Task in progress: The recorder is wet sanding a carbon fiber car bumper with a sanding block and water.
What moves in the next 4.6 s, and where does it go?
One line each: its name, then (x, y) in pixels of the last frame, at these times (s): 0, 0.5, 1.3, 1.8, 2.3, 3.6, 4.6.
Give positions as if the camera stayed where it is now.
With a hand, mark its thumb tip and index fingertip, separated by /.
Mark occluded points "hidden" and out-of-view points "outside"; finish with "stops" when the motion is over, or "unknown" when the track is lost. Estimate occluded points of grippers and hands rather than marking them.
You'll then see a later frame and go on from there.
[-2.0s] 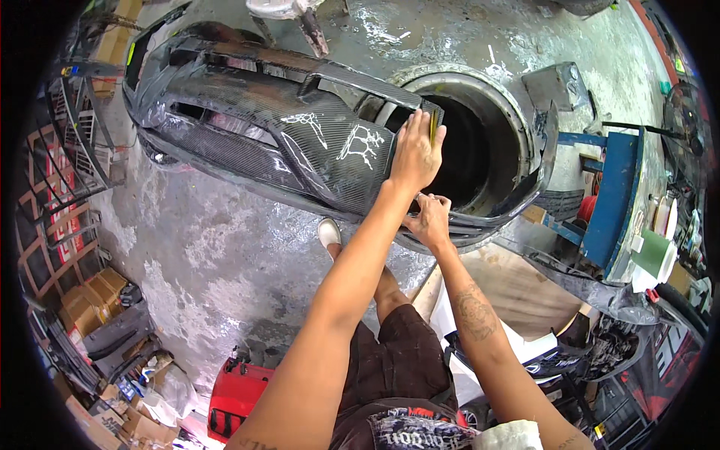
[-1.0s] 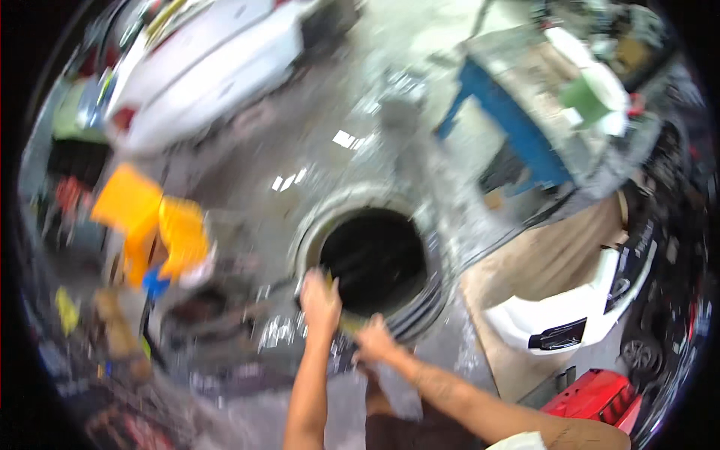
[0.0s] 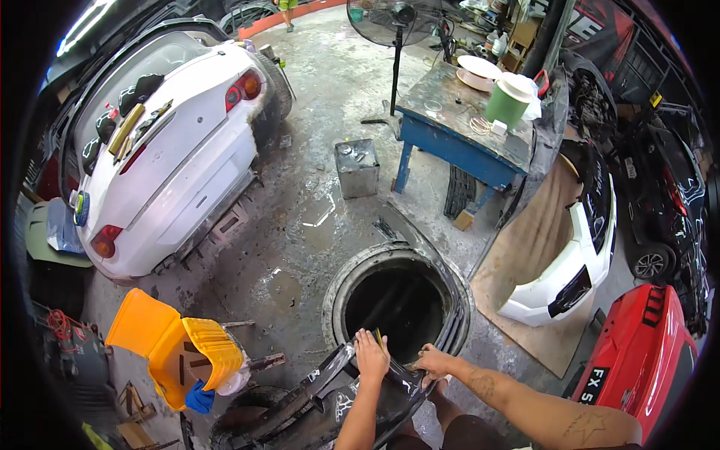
yellow and black sanding block: (375, 340) (371, 351) (329, 354) (358, 344) (369, 354) (374, 342) (362, 335)
left hand: (386, 339)/(368, 332) (384, 347)/(368, 336) (331, 345)/(335, 338) (365, 345)/(362, 334) (374, 352)/(369, 340) (382, 335)/(361, 335) (375, 333)/(355, 333)

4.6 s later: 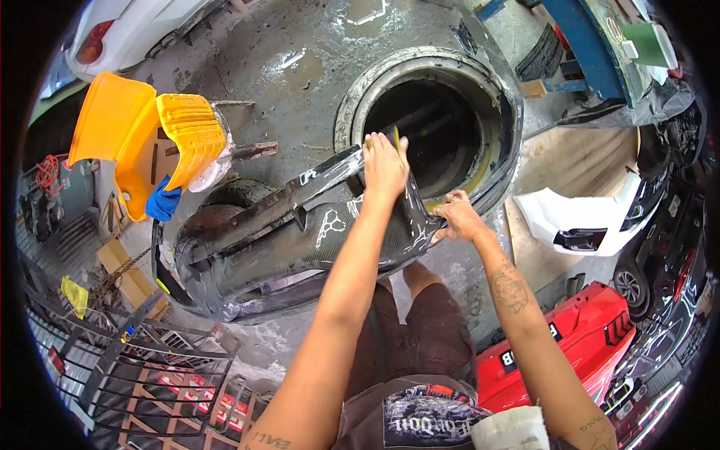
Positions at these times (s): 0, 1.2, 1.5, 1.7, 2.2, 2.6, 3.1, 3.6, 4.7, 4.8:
yellow and black sanding block: (390, 142) (394, 138) (392, 137) (400, 164) (388, 135) (400, 156) (223, 154) (167, 146) (384, 137) (392, 149)
left hand: (408, 146)/(381, 136) (408, 142)/(384, 131) (409, 142)/(385, 129) (415, 160)/(391, 143) (404, 139)/(378, 127) (413, 152)/(387, 138) (205, 144)/(218, 152) (186, 136)/(197, 134) (397, 149)/(390, 133) (400, 160)/(394, 140)
right hand: (437, 241)/(433, 214) (423, 235)/(423, 211) (423, 236)/(425, 212) (426, 237)/(426, 214) (421, 237)/(422, 214) (426, 237)/(427, 216) (429, 239)/(426, 212) (445, 245)/(449, 216) (386, 201)/(407, 194) (387, 202)/(409, 194)

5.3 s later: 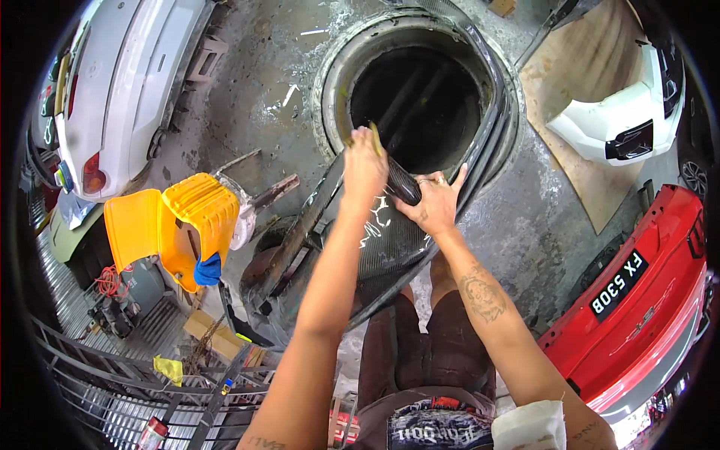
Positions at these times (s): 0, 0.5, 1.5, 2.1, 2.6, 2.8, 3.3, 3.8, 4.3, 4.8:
yellow and black sanding block: (370, 139) (387, 161) (390, 159) (398, 158) (368, 136) (384, 139) (402, 160) (366, 134) (393, 141) (404, 151)
left hand: (383, 141)/(372, 126) (392, 154)/(379, 137) (389, 155)/(375, 134) (406, 148)/(378, 138) (388, 128)/(364, 127) (392, 133)/(367, 129) (405, 145)/(376, 138) (392, 132)/(364, 129) (404, 135)/(373, 128) (410, 142)/(378, 133)
right hand: (398, 195)/(418, 175) (401, 197)/(421, 177) (399, 196)/(419, 176) (416, 195)/(434, 174) (416, 196)/(439, 174) (413, 194)/(437, 176) (412, 195)/(435, 177) (409, 196)/(429, 176) (412, 195)/(431, 179) (405, 195)/(424, 176)

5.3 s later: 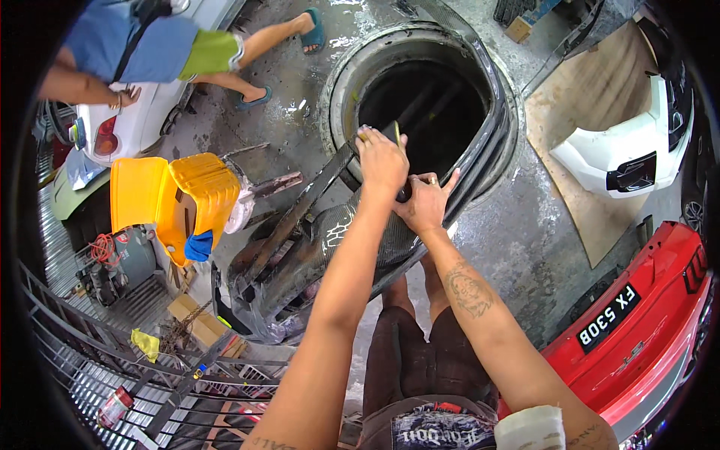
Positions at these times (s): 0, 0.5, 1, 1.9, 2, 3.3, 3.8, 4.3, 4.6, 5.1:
yellow and black sanding block: (388, 135) (381, 128) (306, 115) (195, 200) (190, 204) (356, 146) (361, 164) (367, 159) (378, 158) (365, 161)
left hand: (406, 135)/(376, 127) (400, 132)/(370, 124) (301, 101)/(317, 117) (195, 194)/(194, 185) (192, 197)/(192, 187) (368, 148)/(360, 140) (372, 165)/(370, 148) (378, 154)/(371, 140) (385, 156)/(381, 145) (377, 179)/(380, 157)
right hand: (388, 195)/(410, 183) (388, 195)/(407, 182) (391, 191)/(413, 178) (409, 194)/(438, 183) (407, 194)/(437, 183) (381, 202)/(401, 184) (380, 199)/(402, 180) (387, 198)/(409, 180) (391, 195)/(412, 178) (426, 173)/(460, 155)

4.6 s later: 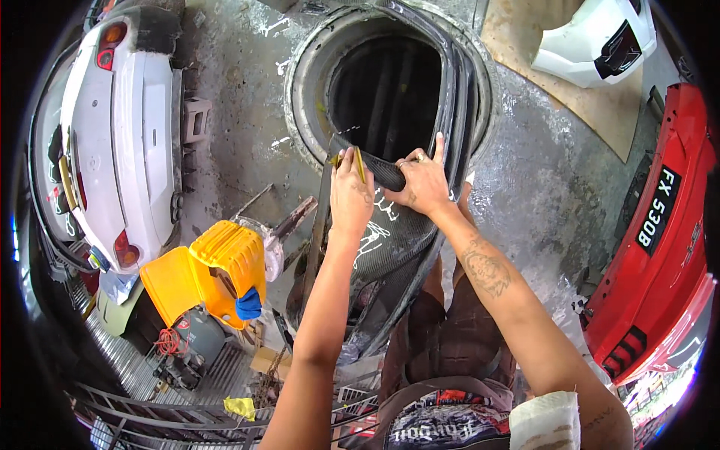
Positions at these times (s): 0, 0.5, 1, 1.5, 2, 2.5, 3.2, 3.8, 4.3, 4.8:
yellow and black sanding block: (352, 164) (341, 174) (403, 201) (376, 191) (418, 191) (425, 173) (393, 179) (379, 178) (344, 155) (344, 153)
left hand: (357, 159)/(349, 150) (361, 183)/(353, 163) (403, 208)/(407, 189) (391, 197)/(388, 176) (444, 209)/(428, 175) (455, 185)/(435, 154) (400, 184)/(386, 162) (391, 187)/(381, 164) (361, 163)/(353, 146) (352, 158)/(348, 148)
right hand: (383, 191)/(396, 164) (404, 154)/(427, 120) (433, 125)/(455, 110) (439, 123)/(452, 109) (441, 128)/(454, 110) (454, 129)/(446, 117) (414, 120)/(458, 86) (419, 121)/(461, 89) (428, 119)/(468, 87) (429, 120)/(471, 88)

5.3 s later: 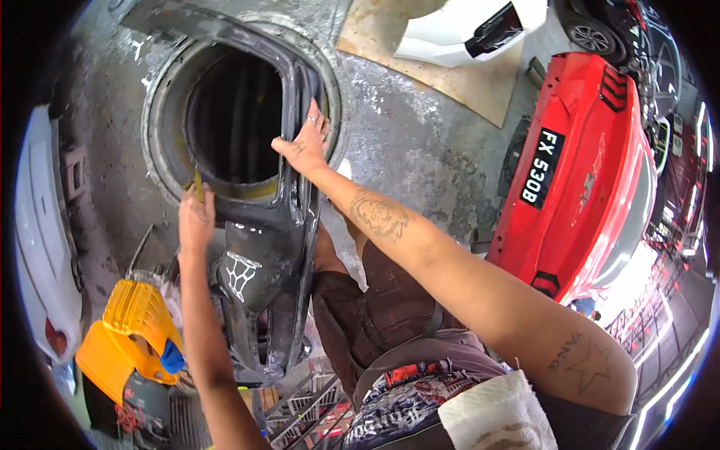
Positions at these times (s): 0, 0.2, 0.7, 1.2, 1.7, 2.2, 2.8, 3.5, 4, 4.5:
yellow and black sanding block: (198, 188) (191, 233) (131, 350) (142, 304) (167, 239) (202, 179) (197, 172) (203, 178) (200, 185) (227, 186)
left hand: (207, 180)/(206, 185) (193, 231)/(199, 230) (126, 349)/(137, 347) (146, 300)/(150, 295) (166, 239)/(158, 226) (213, 167)/(197, 170) (208, 167)/(194, 171) (217, 167)/(199, 170) (216, 171)/(199, 177) (226, 169)/(206, 173)
right hand: (277, 138)/(321, 91) (278, 129)/(324, 85) (329, 90)/(354, 63) (315, 96)/(343, 74) (297, 109)/(341, 80) (278, 122)/(322, 85) (272, 129)/(315, 90) (289, 122)/(329, 87) (302, 112)/(339, 81) (307, 111)/(343, 81)

